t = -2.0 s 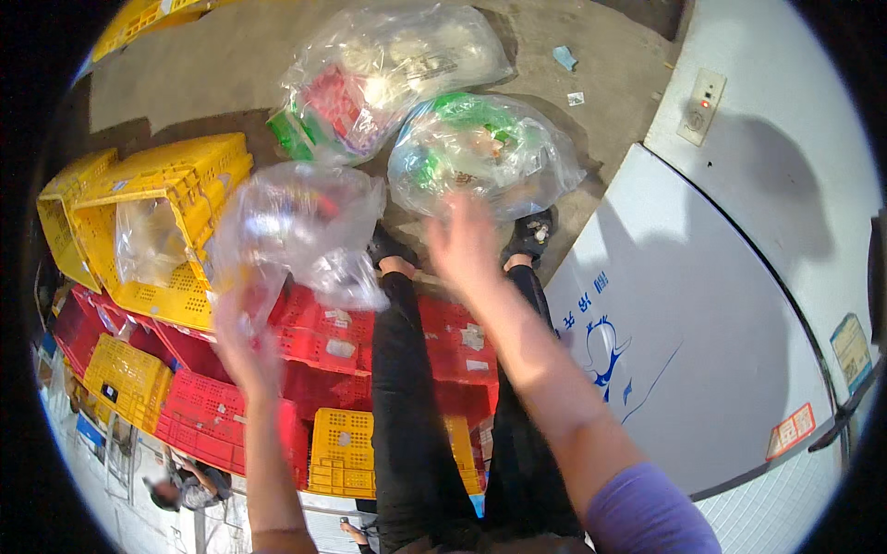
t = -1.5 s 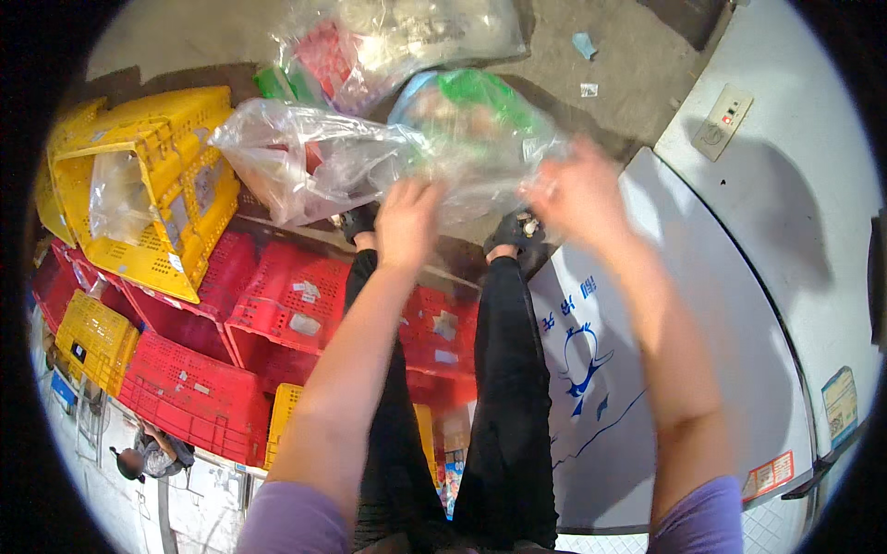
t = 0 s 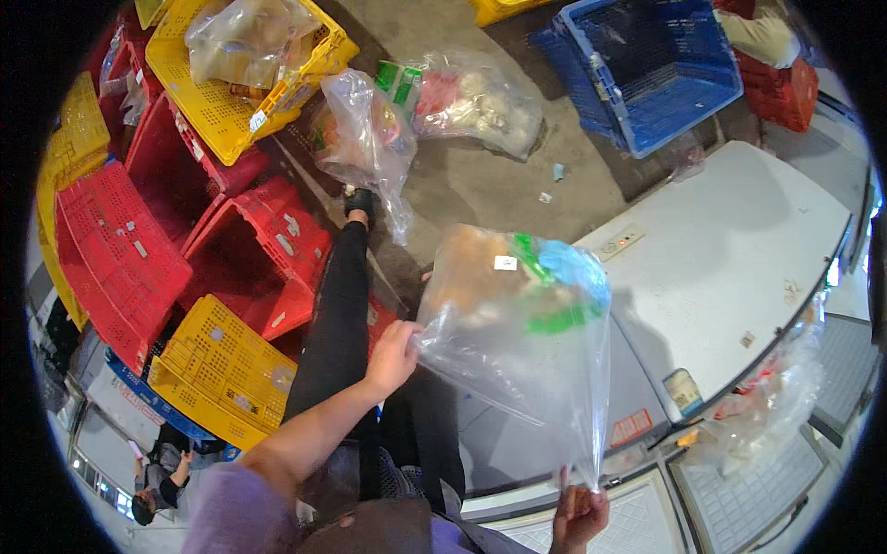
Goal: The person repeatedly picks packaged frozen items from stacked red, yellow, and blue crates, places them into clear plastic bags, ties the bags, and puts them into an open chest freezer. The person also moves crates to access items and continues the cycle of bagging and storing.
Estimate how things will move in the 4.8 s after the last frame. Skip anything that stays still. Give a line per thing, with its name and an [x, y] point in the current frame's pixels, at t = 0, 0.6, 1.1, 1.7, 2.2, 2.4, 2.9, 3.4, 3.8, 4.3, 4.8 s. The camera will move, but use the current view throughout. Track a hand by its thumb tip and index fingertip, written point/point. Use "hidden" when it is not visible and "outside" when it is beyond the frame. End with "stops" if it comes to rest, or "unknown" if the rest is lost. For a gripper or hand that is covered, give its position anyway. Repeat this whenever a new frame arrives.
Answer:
clear bag of green and blue food packs: [520, 316] [566, 530] hidden outside outside outside outside outside [517, 549] [503, 488] [515, 520]
left hand: [414, 353]/[418, 337] [443, 366]/[452, 325] unknown
right hand: [594, 493]/[586, 510] outside outside outside outside outside outside outside [472, 536]/[464, 534] [494, 507]/[498, 496] [492, 523]/[494, 512]

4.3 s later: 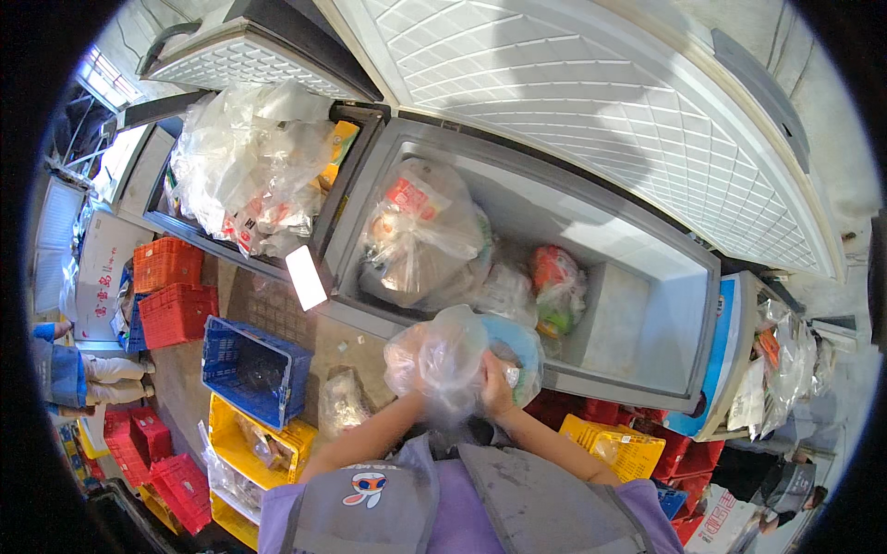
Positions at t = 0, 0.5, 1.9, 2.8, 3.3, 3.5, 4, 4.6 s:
clear bag of green and blue food packs: [462, 360] [463, 357] [476, 348] [454, 358] [523, 272] [488, 287] hidden hidden
left hand: [455, 365]/[455, 356] [414, 343]/[414, 332] [446, 370]/[450, 362] [389, 354]/[392, 336] [379, 482]/[376, 475] [391, 492]/[387, 487] [365, 500]/[362, 496] [507, 464]/[505, 462]
right hand: [480, 363]/[471, 361] [501, 353]/[486, 360] [457, 392]/[457, 386] [504, 370]/[496, 362] [532, 280]/[529, 257] [420, 305]/[410, 278] [324, 331]/[307, 313] [330, 394]/[324, 395]

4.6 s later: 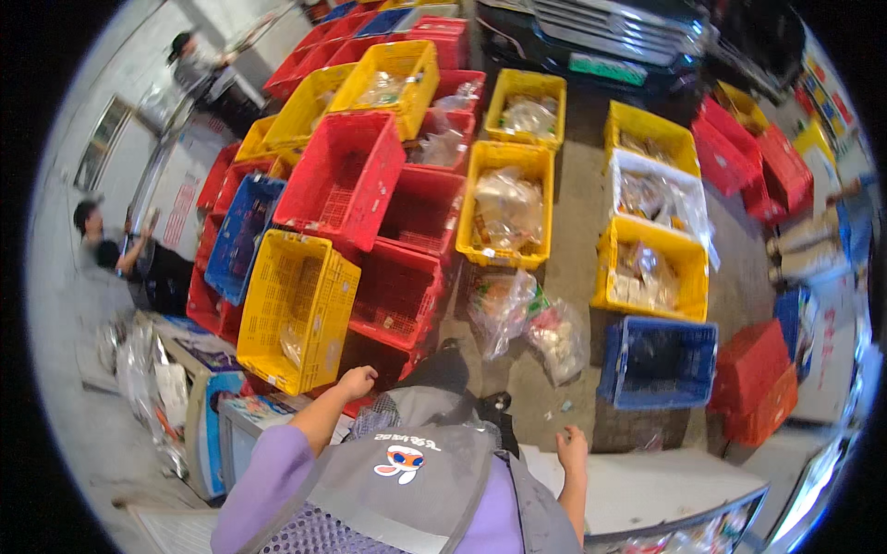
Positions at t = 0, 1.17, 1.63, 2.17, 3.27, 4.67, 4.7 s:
yellow crate with bagged food: [506, 204] [506, 204] [506, 204] [510, 211] [577, 221] stops
clear plastic packing bag: [437, 143] [437, 143] [437, 143] [437, 143] [437, 143] [446, 116] [453, 117]
left hand: [371, 382]/[375, 377] [354, 350]/[356, 347] [391, 330]/[393, 325] [468, 263]/[459, 257] [404, 256]/[405, 249] [460, 132]/[456, 137] [465, 137]/[467, 138]
right hand: [555, 438]/[564, 429] [525, 366]/[530, 367] [508, 288]/[512, 289] [556, 253]/[564, 253] [531, 316]/[531, 318] [464, 116]/[463, 116] [466, 116]/[463, 116]

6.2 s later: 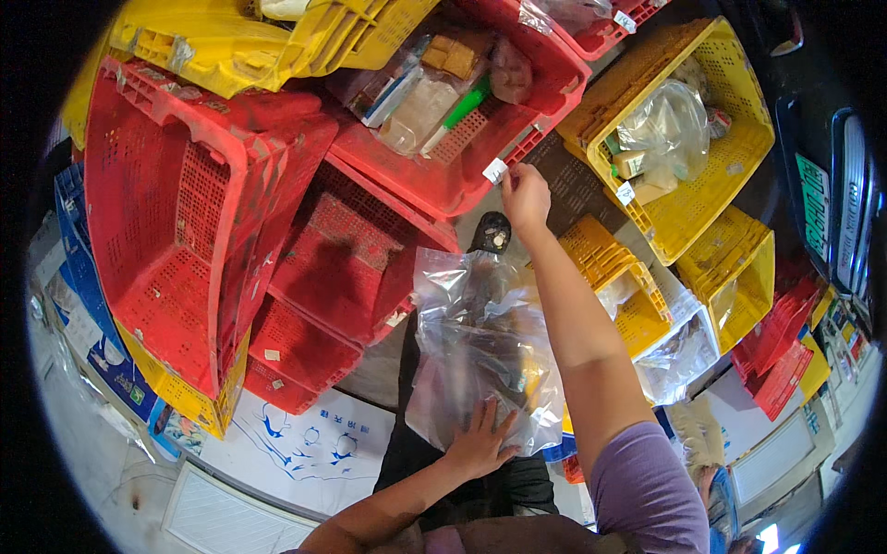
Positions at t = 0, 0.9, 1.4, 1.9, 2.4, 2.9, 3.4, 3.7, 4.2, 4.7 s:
clear plastic packing bag: [482, 353] [501, 358] [505, 366] [497, 377] [497, 369] [490, 381] [515, 438] [556, 443] [626, 410] [556, 326]
small white number label: [495, 170] [495, 377] [487, 377] [498, 383] hidden hidden hidden hidden hidden hidden
scrap of label backing: hidden hidden hidden [345, 315] [296, 385] hidden hidden hidden hidden hidden
left hand: [517, 451]/[514, 412] [495, 367]/[493, 354] [484, 368]/[479, 373] [339, 302]/[321, 279] [298, 398]/[297, 390] [471, 456]/[485, 430] [462, 436]/[466, 432] [519, 465]/[528, 443] [573, 459]/[574, 446] [532, 83]/[535, 94]
right hand: [505, 174]/[511, 176] [503, 384]/[501, 384] [500, 391]/[501, 388] [506, 388]/[508, 390] [508, 378]/[520, 369] [465, 404]/[484, 374] [486, 500]/[507, 500] [524, 458]/[536, 453] [576, 444]/[575, 440] [533, 417]/[530, 413]

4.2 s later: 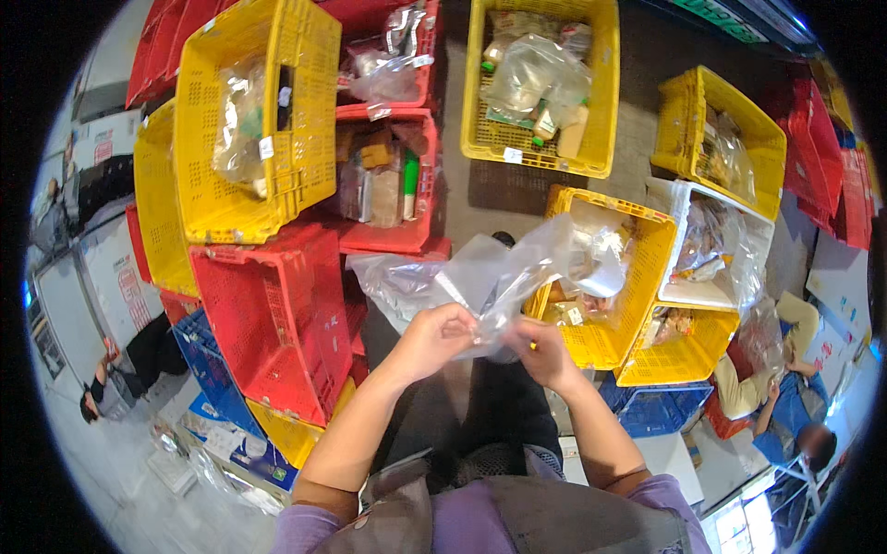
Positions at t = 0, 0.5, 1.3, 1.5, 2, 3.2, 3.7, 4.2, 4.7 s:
clear plastic packing bag: [471, 284] [467, 270] [506, 248] [494, 230] [494, 234] [497, 193] [482, 232] [490, 193] [475, 267]
long beige food pack: [384, 194] [384, 194] [384, 194] [384, 194] [379, 214] hidden hidden hidden hidden
pack of brown tofu squares: [376, 154] [376, 154] [376, 154] [376, 154] [376, 154] [374, 160] [489, 254] hidden hidden
left hand: [481, 343]/[474, 332] [355, 169]/[364, 170] [471, 293]/[469, 290] [480, 297]/[480, 286] [475, 299]/[474, 290] [446, 280]/[443, 266] [447, 259]/[456, 262] [464, 278]/[460, 255] [469, 295]/[473, 301]
right hand: [509, 341]/[506, 337] [558, 361]/[557, 360] [410, 236]/[404, 202] [384, 197]/[402, 193] [379, 212]/[383, 217] [363, 159]/[383, 153] [504, 256]/[517, 255] [404, 171]/[412, 159] [408, 143]/[413, 138]

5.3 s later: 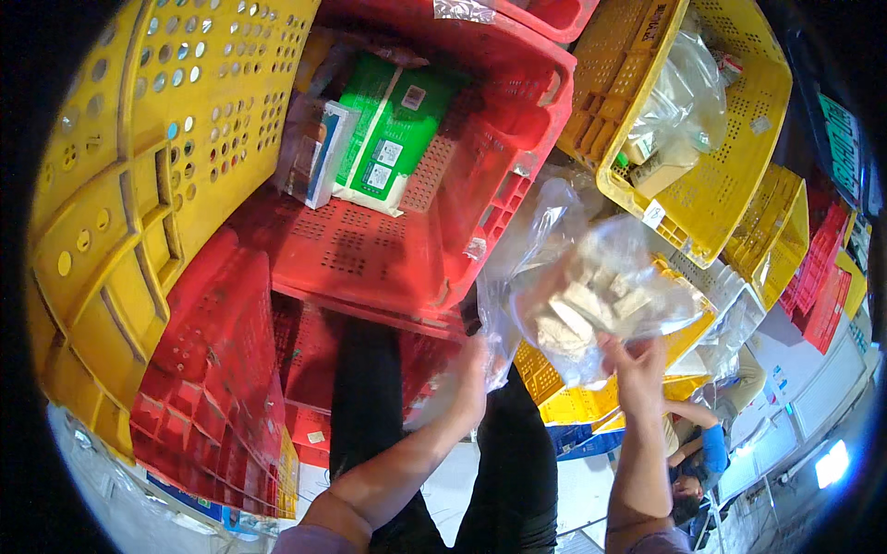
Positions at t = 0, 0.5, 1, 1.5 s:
clear plastic packing bag: [524, 256] [527, 271] [568, 228] [559, 236]
white and blue food box: [322, 152] [322, 152] [322, 152] [311, 179]
left hand: [490, 347]/[495, 341] [481, 382]/[477, 343] [493, 389]/[487, 358] [468, 353]/[472, 342]
right hand: [599, 340]/[611, 326] [577, 226]/[585, 220] [334, 135]/[352, 121] [306, 137]/[322, 120]

